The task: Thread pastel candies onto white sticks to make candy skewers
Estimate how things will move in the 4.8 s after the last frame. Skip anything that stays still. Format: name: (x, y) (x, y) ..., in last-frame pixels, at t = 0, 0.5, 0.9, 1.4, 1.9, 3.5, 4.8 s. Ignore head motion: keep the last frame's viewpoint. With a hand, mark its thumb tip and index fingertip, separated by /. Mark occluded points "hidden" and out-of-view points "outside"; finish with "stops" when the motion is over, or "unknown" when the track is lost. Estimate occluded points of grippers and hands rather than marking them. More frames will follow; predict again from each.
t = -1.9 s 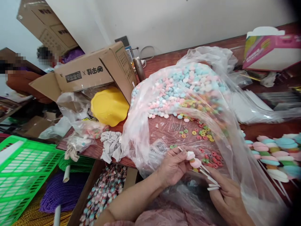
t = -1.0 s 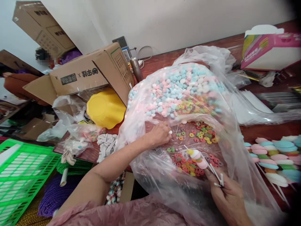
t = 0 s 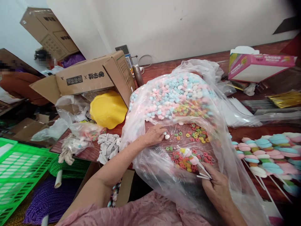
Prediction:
candy skewer on a white stick: (191, 158) (190, 157) (193, 160) (190, 159) (185, 157) hidden hidden
bunch of white sticks: (204, 176) (201, 181) (205, 186) (193, 177) (193, 178) hidden (219, 169)
pale blue round candy: hidden (170, 139) (173, 142) (174, 144) (180, 143) hidden hidden
left hand: (162, 135)/(168, 135) (174, 144)/(169, 136) (177, 146)/(172, 137) (176, 149)/(176, 142) (176, 149)/(184, 142) (160, 137)/(159, 142) (166, 128)/(166, 122)
right hand: (204, 173)/(196, 166) (204, 175)/(194, 163) (207, 178)/(196, 166) (206, 181)/(193, 164) (197, 176)/(184, 165) unknown

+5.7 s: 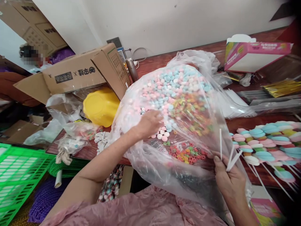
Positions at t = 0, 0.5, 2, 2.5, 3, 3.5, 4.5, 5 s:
candy skewer on a white stick: (221, 144) (246, 141) (233, 130) (236, 133) (237, 132) (236, 132) (266, 149) (224, 158)
bunch of white sticks: (233, 160) (258, 160) (238, 151) (240, 150) (242, 148) (242, 146) (275, 180) (246, 198)
large clear plastic bag of candies: (175, 115) (175, 115) (175, 115) (174, 118) (170, 117) (168, 117) (173, 120) (174, 121)
left hand: (163, 124)/(163, 122) (169, 126)/(168, 118) (207, 131)/(210, 126) (196, 146)/(200, 143) (208, 157)/(211, 153) (208, 164)/(211, 159) (169, 140)/(169, 141) (166, 144)/(169, 143)
right hand: (214, 157)/(211, 153) (237, 155)/(234, 147) (234, 150)/(231, 139) (237, 152)/(233, 140) (234, 149)/(229, 142) (233, 147)/(229, 144) (249, 157)/(246, 148) (219, 172)/(214, 164)

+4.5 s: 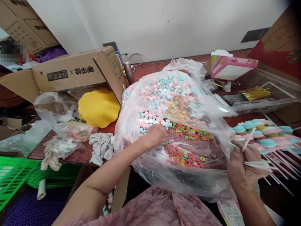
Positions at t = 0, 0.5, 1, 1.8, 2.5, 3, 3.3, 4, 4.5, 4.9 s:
candy skewer on a white stick: (248, 140) (217, 150) (210, 144) (184, 149) (187, 153) (188, 151) (187, 150) (199, 145) (205, 145) (206, 143)
bunch of white sticks: (257, 165) (237, 182) (220, 160) (199, 167) (198, 171) (192, 169) (196, 172) (208, 157) (216, 158) (216, 155)
pink round candy: hidden hidden hidden (172, 133) (182, 138) (183, 137) (181, 138) (197, 143) (204, 143) (205, 141)
left hand: (167, 138)/(167, 139) (164, 142)/(166, 141) (149, 126)/(147, 126) (176, 135)/(174, 130) (179, 141)/(186, 137) (184, 142)/(185, 135) (185, 140)/(182, 135) (190, 143)/(193, 136) (187, 142)/(189, 140) (185, 137)/(185, 139)
right hand: (236, 148)/(234, 141) (213, 163)/(209, 156) (214, 161)/(211, 155) (201, 167)/(187, 157) (203, 172)/(189, 154) (200, 173)/(188, 150) (200, 172)/(188, 152) (206, 161)/(197, 155) (213, 160)/(204, 156) (212, 158)/(205, 157)

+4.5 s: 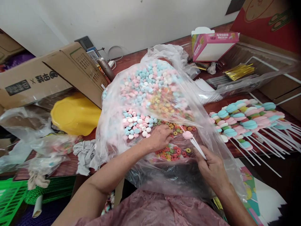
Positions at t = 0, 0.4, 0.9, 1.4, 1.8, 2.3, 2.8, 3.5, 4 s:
candy skewer on a white stick: (188, 136) (189, 134) (185, 135) (185, 134) (179, 137) (176, 139) (173, 141) (177, 136) (174, 136)
bunch of white sticks: (198, 149) (199, 146) (194, 147) (196, 142) (190, 148) (188, 152) (179, 150) (189, 148) (182, 149)
pink round candy: (187, 135) (188, 133) (184, 135) (184, 133) (178, 136) (175, 138) (173, 139) (177, 136) (173, 136)
yellow ring candy: hidden hidden hidden hidden (165, 128) (159, 129) (165, 132) (173, 130) (168, 131)
left hand: (172, 136)/(173, 134) (169, 131)/(170, 132) (169, 133)/(172, 135) (171, 136)/(171, 136) (169, 129)/(167, 131) (161, 127)/(160, 127) (165, 133)/(168, 136) (165, 127)/(164, 122) (165, 133)/(167, 129)
right hand: (195, 152)/(189, 148) (195, 150)/(189, 149) (193, 151)/(188, 150) (191, 148)/(187, 149) (188, 151)/(184, 150) (190, 156)/(181, 151) (189, 157)/(181, 151) (186, 152)/(179, 146) (188, 153)/(180, 147)

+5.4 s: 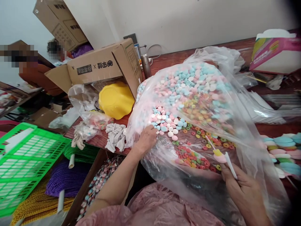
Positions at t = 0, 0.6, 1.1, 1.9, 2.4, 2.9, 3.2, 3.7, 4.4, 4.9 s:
candy skewer on a white stick: (219, 156) (219, 157) (217, 156) (199, 160) (198, 160) (197, 159) (197, 157) (196, 156) (222, 155) (232, 157)
bunch of white sticks: (231, 166) (229, 168) (227, 168) (204, 177) (203, 176) (197, 175) (196, 172) (195, 170) (230, 171) (249, 172)
pink round candy: (220, 158) (219, 159) (218, 157) (201, 162) (200, 162) (198, 162) (197, 159) (196, 157) (224, 159) (234, 160)
yellow ring candy: (217, 153) (217, 153) (214, 152) (196, 156) (195, 156) (193, 155) (192, 152) (192, 151) (221, 153) (232, 155)
white round candy: hidden hidden hidden (178, 137) (182, 137) (187, 140) (186, 136) (188, 137) (218, 148) (229, 149)
left hand: (153, 135)/(156, 136) (169, 129)/(171, 132) (170, 130)/(171, 131) (183, 143)/(176, 133) (185, 142)/(180, 133) (185, 141)/(190, 140) (184, 142)/(193, 142) (188, 143)/(190, 136) (206, 150)/(212, 139) (201, 139)/(200, 145)
right hand: (220, 167)/(215, 162) (221, 168)/(214, 162) (220, 167)/(212, 161) (213, 178)/(198, 163) (213, 177)/(198, 166) (209, 179)/(194, 168) (209, 178)/(193, 164) (205, 175)/(191, 163) (227, 172)/(216, 162) (234, 169)/(224, 165)

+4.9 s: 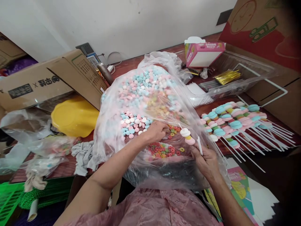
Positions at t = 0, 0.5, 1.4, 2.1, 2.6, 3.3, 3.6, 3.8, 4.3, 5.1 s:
candy skewer on a white stick: (189, 138) (189, 139) (165, 151) (188, 142) (184, 144) (168, 149) (168, 151) (167, 151) (161, 153) (163, 151)
bunch of white sticks: (200, 146) (200, 148) (178, 162) (197, 149) (193, 154) (175, 164) (175, 168) (173, 168) (168, 170) (160, 165)
pink round candy: (190, 141) (191, 141) (171, 153) (189, 144) (186, 147) (170, 152) (170, 154) (169, 154) (165, 155) (164, 154)
yellow ring candy: (188, 137) (189, 138) (167, 149) (188, 141) (184, 144) (168, 150) (167, 151) (167, 152) (162, 152) (162, 151)
white round candy: (185, 132) (186, 133) (164, 145) (185, 138) (182, 140) (165, 146) (164, 147) (163, 148) (159, 148) (161, 147)
yellow-green ring candy: hidden hidden (155, 143) (183, 135) (179, 138) (162, 144) (161, 145) (161, 146) (156, 146) (159, 145)
pale pink round candy: hidden hidden hidden hidden hidden (142, 135) (145, 137) (145, 138) (149, 138) (158, 139)
left hand: (166, 131)/(166, 137) (174, 136)/(178, 131) (155, 143)/(155, 140) (133, 134)/(135, 132) (131, 132)/(133, 133) (145, 138)/(144, 131) (149, 141)/(144, 134) (150, 143)/(145, 136) (152, 141)/(150, 139) (157, 141)/(160, 137)
right hand: (191, 148)/(185, 147) (192, 149)/(187, 148) (178, 163)/(169, 156) (191, 153)/(187, 149) (189, 156)/(184, 151) (176, 158)/(168, 159) (175, 160)/(165, 156) (175, 161)/(166, 156) (171, 164)/(163, 163) (172, 163)/(161, 163)

